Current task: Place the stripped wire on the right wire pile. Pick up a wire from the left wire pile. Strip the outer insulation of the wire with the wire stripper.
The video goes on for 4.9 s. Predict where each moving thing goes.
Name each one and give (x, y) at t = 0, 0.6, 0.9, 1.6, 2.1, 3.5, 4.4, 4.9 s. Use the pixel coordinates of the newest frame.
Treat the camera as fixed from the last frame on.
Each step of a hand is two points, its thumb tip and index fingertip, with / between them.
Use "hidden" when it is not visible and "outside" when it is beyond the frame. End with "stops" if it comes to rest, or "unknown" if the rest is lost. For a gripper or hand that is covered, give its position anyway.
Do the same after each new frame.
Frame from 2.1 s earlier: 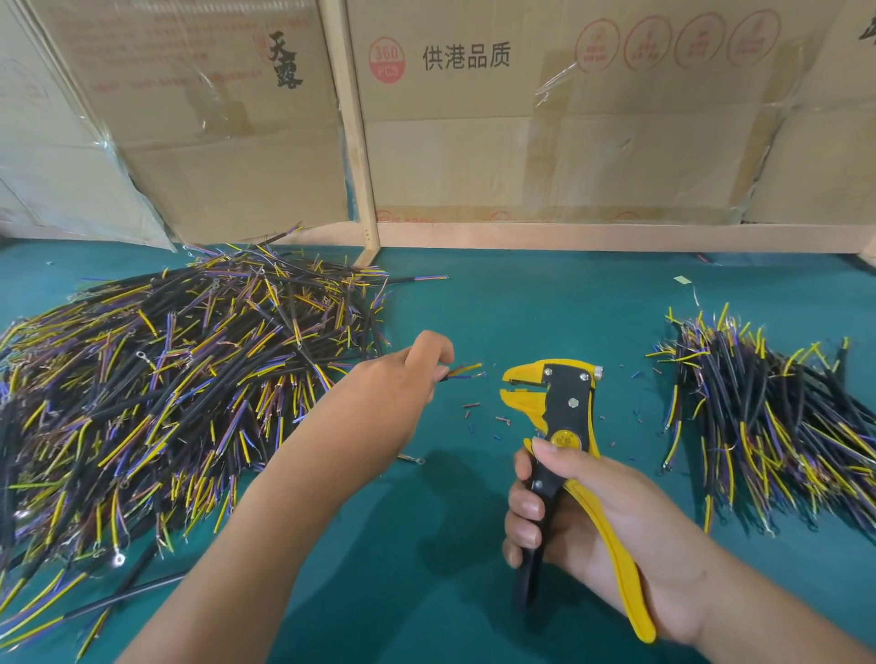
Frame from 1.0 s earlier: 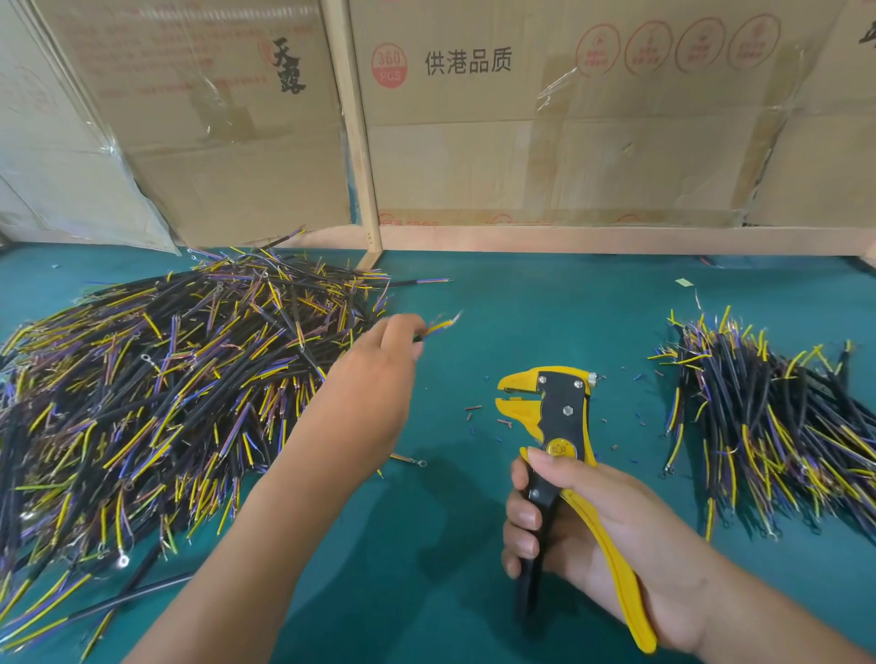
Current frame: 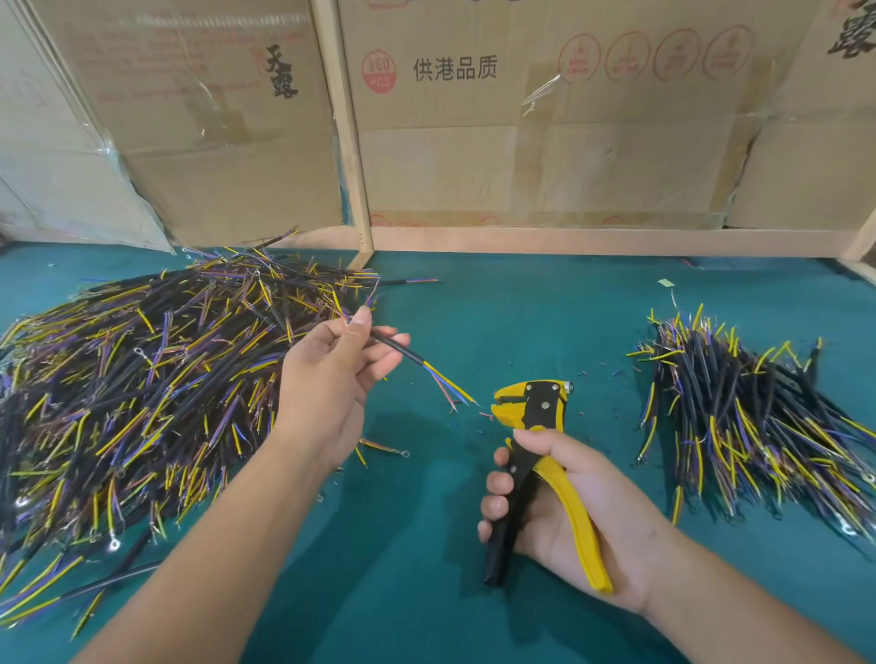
yellow and black wire stripper: (534, 449) (540, 451) (537, 450) (532, 451) (534, 448) (532, 449) (531, 450) (559, 433)
black sheathed wire with coloured leads: (394, 345) (495, 339) (636, 293) hidden hidden hidden hidden hidden
black sheathed wire with coloured leads: hidden hidden hidden hidden hidden (441, 407) (405, 438) (438, 394)
left hand: (363, 313)/(366, 331) (477, 291)/(462, 313) (648, 243)/(626, 282) (326, 406)/(330, 402) (378, 354)/(362, 359) (429, 391)/(423, 395) (400, 450)/(421, 436) (437, 401)/(430, 401)
right hand: (500, 439)/(493, 465) (503, 438)/(497, 464) (504, 438)/(505, 465) (502, 438)/(494, 465) (503, 437)/(494, 464) (503, 442)/(491, 469) (502, 443)/(491, 470) (537, 409)/(523, 428)

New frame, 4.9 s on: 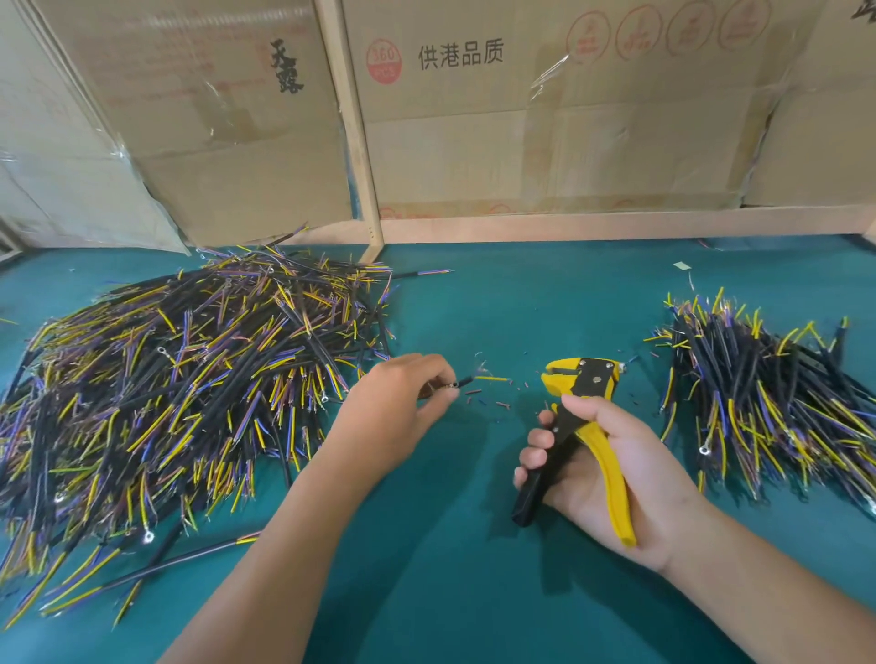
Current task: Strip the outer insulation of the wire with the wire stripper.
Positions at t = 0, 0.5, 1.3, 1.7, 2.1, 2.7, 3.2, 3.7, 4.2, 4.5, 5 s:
yellow and black wire stripper: (578, 420) (576, 420) (577, 411) (596, 394) (595, 396) (597, 396) (592, 398) (591, 401) (593, 400) stops
black sheathed wire with coloured leads: (454, 385) (450, 362) (480, 373) (503, 401) (508, 409) (512, 408) (503, 417) (537, 403) (539, 401) (543, 401) (527, 386)
left hand: (454, 391)/(447, 392) (469, 369)/(463, 386) (494, 373)/(493, 374) (523, 402)/(517, 404) (527, 409)/(522, 409) (527, 408)/(537, 396) (532, 404)/(540, 410) (531, 400)/(538, 420) (527, 393)/(536, 411) (532, 394)/(547, 404) (517, 382)/(524, 393)
right hand: (556, 397)/(541, 416) (547, 401)/(535, 421) (542, 401)/(525, 422) (536, 400)/(528, 403) (540, 400)/(535, 413) (543, 402)/(542, 413) (540, 404)/(533, 417) (540, 411)/(531, 425) (543, 410)/(542, 426) (543, 411)/(543, 425) (552, 408)/(548, 414)

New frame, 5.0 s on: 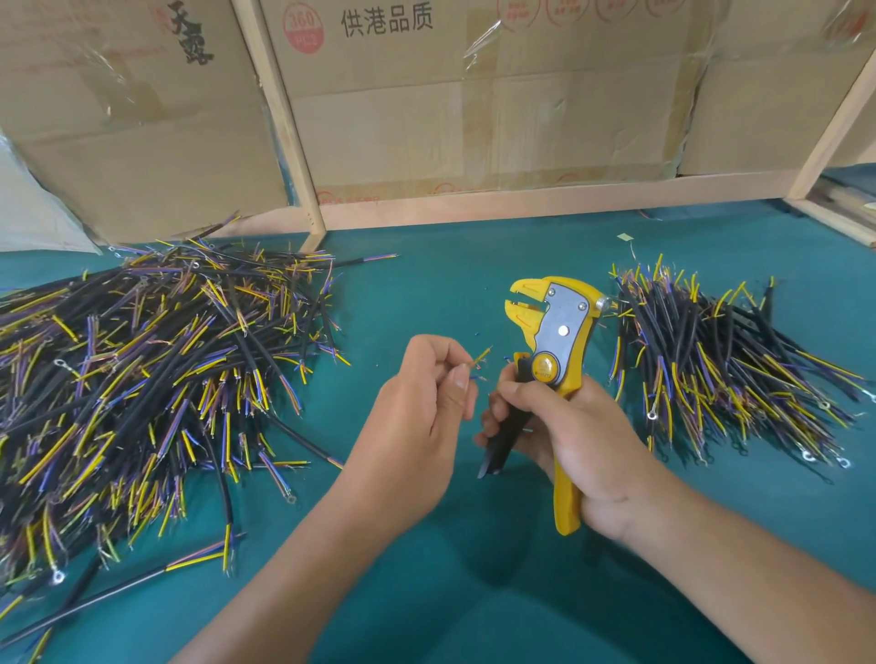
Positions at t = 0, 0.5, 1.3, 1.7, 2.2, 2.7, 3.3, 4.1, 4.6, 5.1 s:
black sheathed wire with coloured leads: (472, 367) (447, 386) (476, 372) (471, 382) (478, 391) (483, 399) (467, 386) (473, 374) (464, 383) (469, 384)
left hand: (461, 364)/(470, 375) (464, 378)/(462, 388) (466, 361)/(466, 379) (457, 350)/(458, 373) (471, 361)/(473, 384) (479, 371)/(477, 388) (447, 355)/(454, 377) (490, 375)/(473, 367) (479, 374)/(479, 390) (471, 382)/(463, 397)
right hand: (501, 387)/(497, 395) (500, 391)/(494, 400) (498, 395)/(490, 398) (494, 370)/(487, 401) (488, 393)/(474, 406) (493, 386)/(485, 415) (491, 384)/(498, 409) (502, 384)/(505, 408) (499, 378)/(505, 404) (498, 384)/(500, 410)

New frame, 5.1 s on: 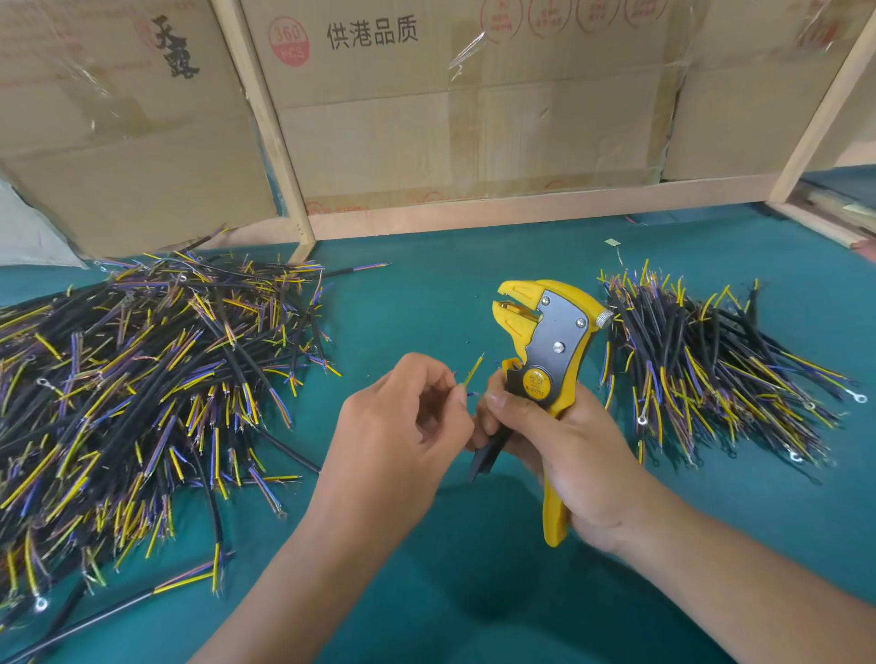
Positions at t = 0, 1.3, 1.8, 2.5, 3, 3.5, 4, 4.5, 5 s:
yellow and black wire stripper: (535, 386) (540, 379) (538, 381) (525, 394) (515, 397) (495, 428) (502, 428) (530, 395) (497, 424)
black sheathed wire with coloured leads: (458, 394) (432, 452) (426, 445) (441, 395) (395, 369) (396, 373) (400, 372) (385, 361) (375, 377)
left hand: (461, 392)/(453, 408) (473, 398)/(478, 398) (458, 381)/(491, 376) (439, 371)/(445, 399) (396, 358)/(396, 378) (395, 359)/(395, 380) (399, 359)/(402, 378) (379, 352)/(382, 371) (394, 362)/(395, 382)
right hand: (488, 394)/(490, 420) (494, 385)/(494, 412) (486, 388)/(488, 408) (479, 405)/(481, 428) (467, 418)/(474, 437) (451, 465)/(455, 481) (454, 458)/(469, 487) (476, 404)/(509, 453) (451, 463)/(456, 480)

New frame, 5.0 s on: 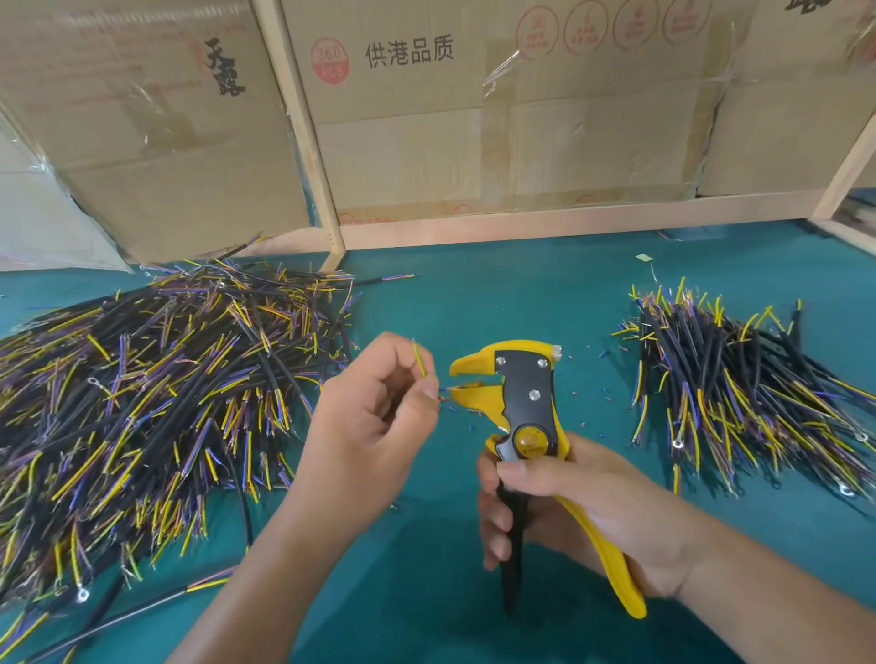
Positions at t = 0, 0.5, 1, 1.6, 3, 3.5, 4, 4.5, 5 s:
yellow and black wire stripper: (531, 442) (537, 453) (541, 459) (551, 448) (531, 461) (541, 460) (560, 430) (539, 432) (552, 425)
black sheathed wire with coloured leads: (411, 390) (419, 392) (415, 397) (417, 396) (412, 402) (418, 398) (409, 395) (449, 437) (454, 439)
left hand: (430, 376)/(429, 395) (438, 376)/(433, 392) (428, 380)/(431, 398) (431, 380)/(433, 396) (431, 413)/(433, 402) (430, 412)/(440, 399) (421, 409)/(430, 393) (467, 445)/(474, 413) (473, 450)/(476, 420)
right hand: (484, 480)/(488, 497) (489, 486)/(505, 514) (501, 495)/(505, 525) (495, 465)/(527, 514) (496, 501)/(488, 516) (488, 492)/(510, 527) (507, 445)/(544, 493) (490, 456)/(484, 450) (507, 440)/(505, 462)

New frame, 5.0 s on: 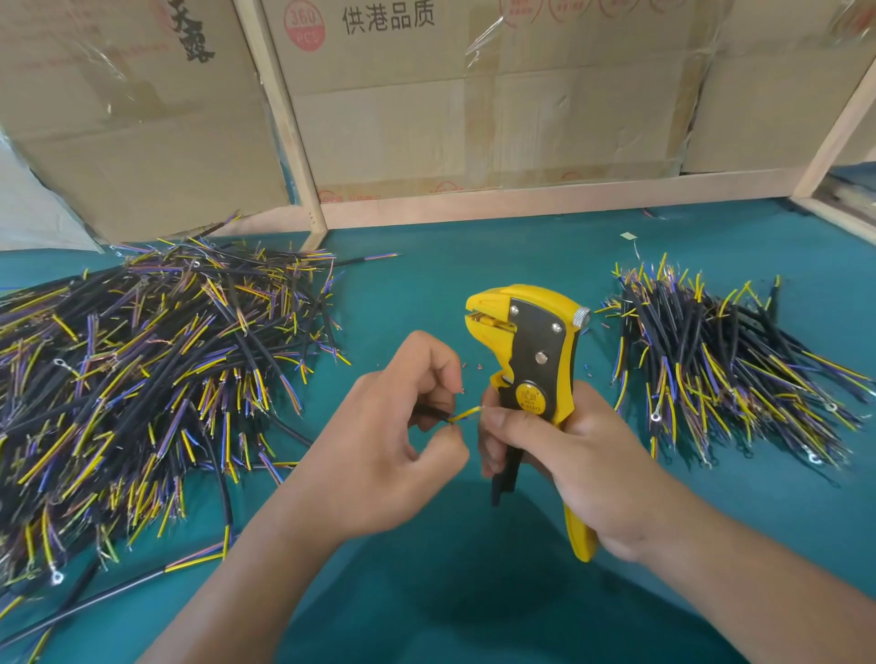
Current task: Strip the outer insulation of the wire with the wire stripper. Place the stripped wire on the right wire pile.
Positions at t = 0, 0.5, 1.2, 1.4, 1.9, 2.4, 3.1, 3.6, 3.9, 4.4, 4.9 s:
yellow and black wire stripper: (530, 398) (550, 376) (530, 392) (534, 389) (548, 381) (556, 373) (519, 416) stops
black sheathed wire with coloured leads: (433, 413) (430, 403) (445, 398) (446, 398) (442, 396) (404, 369) (543, 307) hidden hidden hidden hidden
black sheathed wire with ring terminal: (294, 434) (294, 434) (294, 434) (294, 434) (294, 434) (294, 434) (294, 434) (294, 434) (294, 434) (340, 453) (419, 375)
left hand: (451, 424)/(454, 394) (461, 410)/(458, 404) (481, 391)/(477, 405) (477, 396)/(472, 406) (476, 393)/(463, 407) (445, 364)/(430, 379) (562, 249)/(552, 266) (590, 248)/(583, 267) (334, 376)/(358, 367) (325, 440)/(329, 434) (397, 331)/(393, 340)
right hand: (486, 414)/(483, 436) (504, 392)/(504, 411) (486, 393)/(480, 428) (488, 400)/(490, 427) (496, 397)/(497, 416) (500, 385)/(507, 405) (485, 414)/(478, 431) (486, 405)/(471, 428) (484, 409)/(470, 434) stops

